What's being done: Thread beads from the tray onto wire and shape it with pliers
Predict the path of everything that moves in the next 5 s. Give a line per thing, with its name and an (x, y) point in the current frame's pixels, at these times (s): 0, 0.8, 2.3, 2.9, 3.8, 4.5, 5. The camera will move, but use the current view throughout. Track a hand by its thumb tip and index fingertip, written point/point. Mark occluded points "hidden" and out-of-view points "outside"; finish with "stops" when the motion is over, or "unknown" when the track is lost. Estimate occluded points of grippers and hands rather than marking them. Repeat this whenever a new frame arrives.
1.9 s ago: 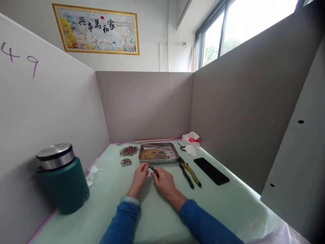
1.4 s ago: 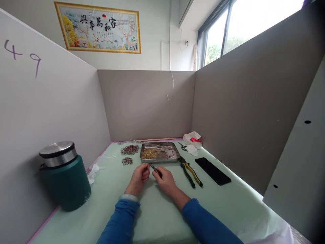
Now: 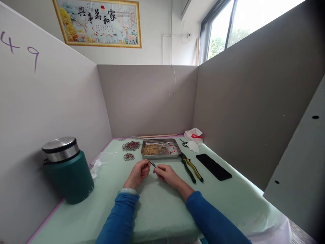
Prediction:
left hand: (149, 163)/(149, 167) (151, 160)/(153, 164) (151, 160)/(154, 162) (152, 159)/(152, 166) (153, 158)/(155, 157) stops
right hand: (155, 170)/(155, 174) (156, 167)/(157, 172) (157, 165)/(156, 172) (156, 164)/(155, 170) (158, 164)/(156, 168) stops

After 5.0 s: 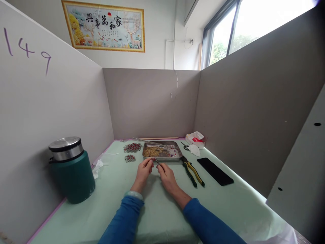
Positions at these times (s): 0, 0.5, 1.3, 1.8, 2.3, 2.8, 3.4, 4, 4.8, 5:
small dark-handled pliers: (158, 163) (157, 166) (158, 165) (159, 165) (160, 171) (164, 180) stops
small beaded wire piece: (153, 159) (151, 160) (152, 160) (152, 160) (153, 163) (158, 168) (158, 168) (161, 168) (161, 167) (163, 167)
left hand: (153, 160)/(155, 160) (151, 162)/(150, 167) (152, 162)/(152, 166) (153, 160)/(154, 164) (152, 160)/(154, 164) (158, 164)/(158, 170) (161, 169)/(160, 174) (162, 168)/(161, 173) stops
right hand: (159, 166)/(157, 169) (157, 169)/(156, 171) (159, 169)/(158, 170) (159, 169)/(159, 169) (160, 173)/(161, 173) (161, 165)/(159, 166) (159, 166)/(159, 167) (161, 164)/(161, 167) (161, 163)/(161, 165) (166, 160)/(166, 163)

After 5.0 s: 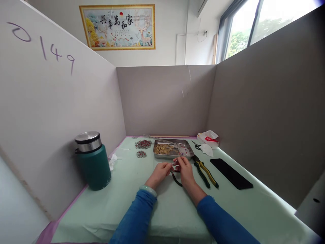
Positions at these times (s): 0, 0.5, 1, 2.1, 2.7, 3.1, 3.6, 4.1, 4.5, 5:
small dark-handled pliers: (176, 178) (176, 178) (176, 178) (186, 161) (176, 162) stops
small beaded wire piece: (174, 164) (169, 165) (166, 164) (164, 158) (164, 157) (162, 158) (161, 157) (161, 156) (163, 156) (164, 155)
left hand: (172, 163)/(172, 171) (170, 161)/(171, 161) (167, 160)/(167, 161) (165, 157)/(165, 159) (163, 156)/(162, 159) (162, 158)/(161, 162) (162, 158)/(162, 161) (162, 157)/(163, 160) (163, 156)/(163, 158) (165, 156)/(163, 157)
right hand: (178, 157)/(178, 161) (170, 162)/(169, 165) (168, 167)/(165, 170) (183, 156)/(180, 159) (171, 166)/(168, 164) stops

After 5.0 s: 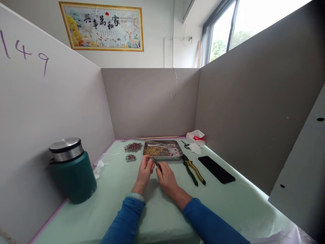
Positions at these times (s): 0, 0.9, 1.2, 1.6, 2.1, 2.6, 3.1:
small dark-handled pliers: (157, 164) (158, 164) (157, 165) (157, 166) (157, 165) (158, 165) (158, 171)
left hand: (153, 158)/(151, 160) (152, 159)/(152, 162) (151, 159)/(151, 163) (151, 160)/(151, 163) (151, 160)/(150, 164) (151, 160)/(147, 166) (150, 160)/(151, 160)

